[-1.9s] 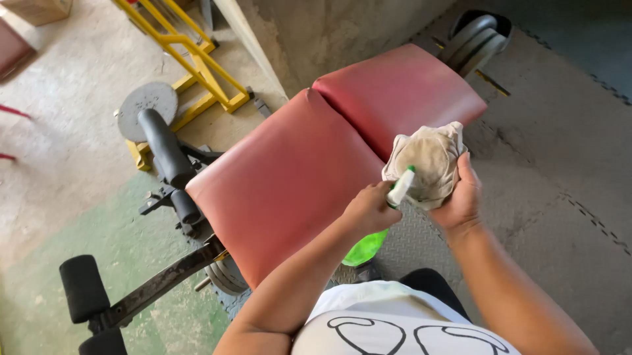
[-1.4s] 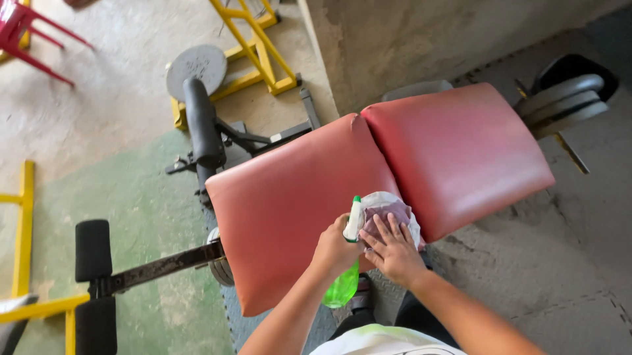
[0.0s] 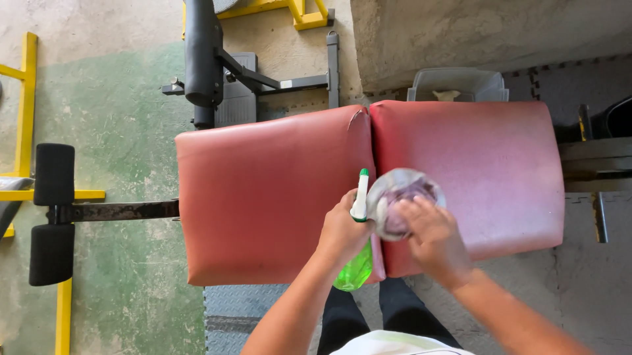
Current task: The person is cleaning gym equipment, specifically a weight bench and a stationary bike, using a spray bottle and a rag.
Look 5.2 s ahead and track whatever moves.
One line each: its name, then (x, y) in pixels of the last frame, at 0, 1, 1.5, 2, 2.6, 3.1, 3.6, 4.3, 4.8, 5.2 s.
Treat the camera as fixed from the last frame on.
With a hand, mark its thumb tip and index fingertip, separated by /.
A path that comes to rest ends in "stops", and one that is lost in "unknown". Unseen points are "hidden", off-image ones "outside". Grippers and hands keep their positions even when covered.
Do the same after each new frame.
green spray bottle with white nozzle: (358, 254) (370, 268) (375, 301) (369, 329) (375, 332) (406, 315) (451, 282) (486, 245) (482, 243) (484, 227)
white and purple cleaning rag: (405, 202) (399, 117) (428, 238) (453, 216) (421, 223) (442, 218) (476, 211) (521, 164) (441, 164) (530, 139)
left hand: (373, 221)/(362, 190) (385, 237)/(374, 208) (399, 275)/(395, 240) (391, 302)/(389, 264) (400, 309)/(392, 287) (429, 295)/(424, 261) (461, 261)/(440, 221) (496, 216)/(484, 192) (505, 209)/(490, 184) (499, 199)/(481, 170)
right hand: (418, 227)/(404, 201) (378, 134)/(374, 110) (416, 264)/(410, 244) (435, 228)/(444, 207) (412, 245)/(411, 221) (428, 243)/(433, 214) (451, 232)/(468, 205) (494, 174)/(501, 153) (434, 189)/(424, 172) (504, 137)/(512, 122)

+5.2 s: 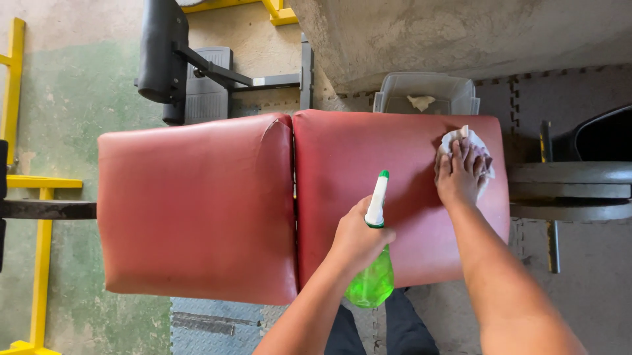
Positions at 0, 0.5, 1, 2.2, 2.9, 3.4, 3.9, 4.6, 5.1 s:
green spray bottle with white nozzle: (373, 264) (359, 241) (390, 244) (354, 321) (403, 333) (447, 299) (466, 298) (415, 323) (345, 326)
white and purple cleaning rag: (466, 160) (338, 134) (445, 129) (362, 240) (485, 256) (505, 213) (504, 206) (507, 253) (377, 244)
left hand: (391, 235)/(382, 199) (379, 200)/(373, 172) (410, 216)/(403, 184) (391, 305)/(393, 272) (440, 322)/(440, 290) (480, 284)/(474, 251) (504, 285)/(495, 254) (454, 313)/(452, 276) (380, 307)/(389, 265)
right hand: (439, 157)/(450, 139) (317, 159)/(312, 135) (420, 134)/(428, 115) (350, 268)/(366, 244) (456, 260)/(472, 244) (497, 225)/(507, 214) (498, 218)/(502, 205) (503, 258)/(505, 256) (352, 267)/(358, 241)

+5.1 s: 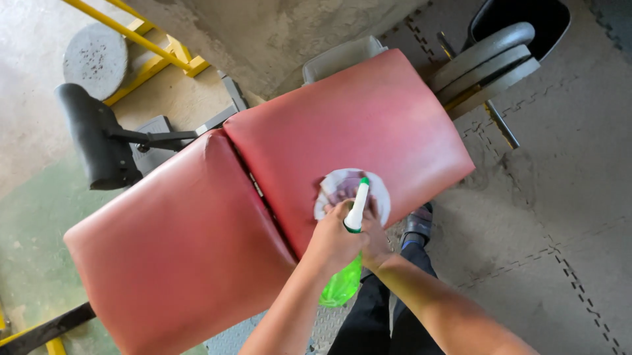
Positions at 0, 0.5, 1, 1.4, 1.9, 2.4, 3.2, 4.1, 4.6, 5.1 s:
green spray bottle with white nozzle: (346, 270) (322, 281) (360, 232) (404, 174) (412, 135) (381, 134) (344, 157) (330, 182) (329, 217) (342, 247)
white and purple cleaning rag: (349, 195) (333, 169) (373, 140) (432, 120) (422, 102) (390, 64) (281, 95) (285, 94) (245, 142) (244, 143)
left hand: (365, 237)/(358, 201) (344, 246)/(333, 213) (374, 196)/(366, 171) (418, 136)/(403, 122) (421, 98)/(409, 92) (380, 100)/(366, 98) (335, 123)/(313, 119) (321, 150)/(306, 147) (315, 183)/(294, 176) (326, 216)/(303, 211)
right hand: (339, 227)/(331, 202) (316, 192)/(309, 169) (356, 159)/(354, 135) (423, 141)/(418, 127) (414, 129)/(407, 109) (372, 70)/(371, 60) (273, 108)/(268, 101) (276, 112)/(266, 100) (255, 176)/(246, 170) (251, 178)/(244, 172)

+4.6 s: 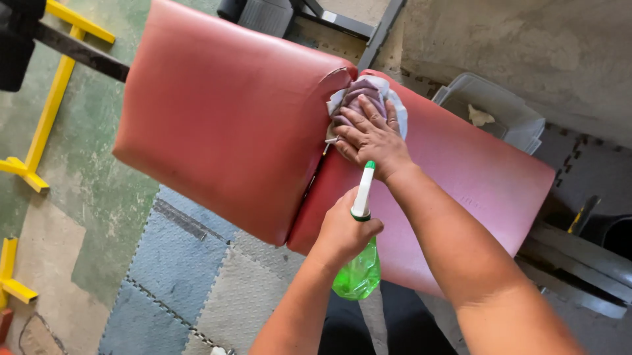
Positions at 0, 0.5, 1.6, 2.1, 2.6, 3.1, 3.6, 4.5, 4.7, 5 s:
green spray bottle with white nozzle: (359, 258) (338, 276) (310, 344) outside outside outside outside outside outside outside
white and purple cleaning rag: (366, 111) (366, 113) (388, 227) (439, 250) (486, 279) outside outside outside outside outside
left hand: (381, 225)/(371, 195) (354, 245)/(343, 216) (340, 321)/(345, 288) (385, 342)/(388, 305) outside/(453, 343) outside outside outside outside outside
right hand: (341, 145)/(339, 131) (336, 144)/(336, 130) (364, 246)/(363, 226) (407, 253)/(424, 236) (484, 286)/(491, 270) outside outside outside outside outside

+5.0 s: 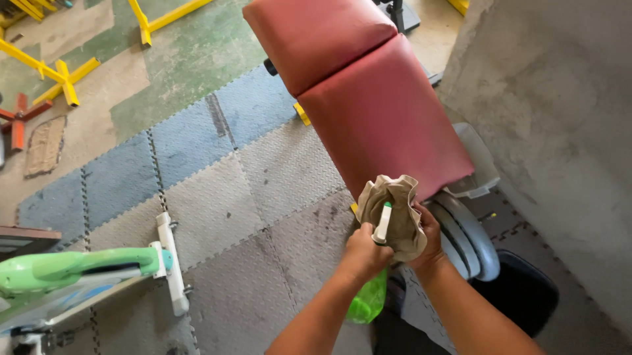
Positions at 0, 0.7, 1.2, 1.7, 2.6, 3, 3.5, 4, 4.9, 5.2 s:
green spray bottle with white nozzle: (370, 284) outside outside (466, 319) (472, 297) (472, 294) (477, 285) (478, 280) (461, 257) (444, 245)
white and purple cleaning rag: (392, 214) (421, 306) (449, 295) (498, 248) (481, 240) (450, 206) (503, 273) (463, 206) (466, 207) (450, 190)
left hand: (386, 248)/(374, 233) (438, 351)/(422, 334) (453, 330)/(438, 313) (472, 294)/(464, 269) (474, 277)/(465, 253) (475, 276)/(462, 251) (481, 265)/(472, 243) (480, 260)/(466, 238) (471, 233)/(460, 219) (455, 226)/(447, 210)
right hand: (415, 201)/(396, 194) (443, 299)/(424, 290) (467, 287)/(454, 284) (491, 258)/(499, 239) (486, 258)/(480, 243) (459, 216)/(454, 203) (512, 279)/(507, 267) (469, 213)/(463, 210) (474, 211)/(463, 212) (451, 189)/(442, 196)

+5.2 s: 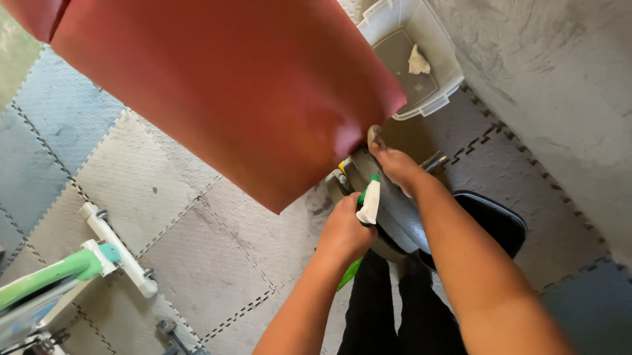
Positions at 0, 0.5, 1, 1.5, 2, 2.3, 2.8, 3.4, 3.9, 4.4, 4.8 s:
green spray bottle with white nozzle: (354, 258) (353, 256) (343, 273) (352, 299) (364, 330) (360, 338) (364, 332) (366, 338) (398, 337) (382, 339) (390, 345)
white and purple cleaning rag: (375, 140) (386, 180) (384, 176) (379, 181) (395, 247) (386, 237) (361, 206) (380, 237) (447, 269) (436, 235) (442, 242)
left hand: (370, 223)/(360, 192) (373, 224)/(365, 195) (359, 234)/(350, 212) (359, 260)/(346, 236) (366, 290)/(344, 262) (360, 297)/(335, 271) (366, 294)/(344, 267) (368, 295)/(348, 266) (411, 300)/(396, 274) (404, 311)/(388, 282) (411, 313)/(394, 281)
right hand: (373, 144)/(369, 146) (403, 219)/(389, 186) (365, 200)/(359, 178) (368, 209)/(357, 185) (405, 259)/(392, 256) (393, 267)/(369, 254) (348, 226)/(334, 215) (391, 269)/(371, 256) (465, 263)/(455, 256) (443, 226)/(429, 212) (468, 244)/(448, 237)

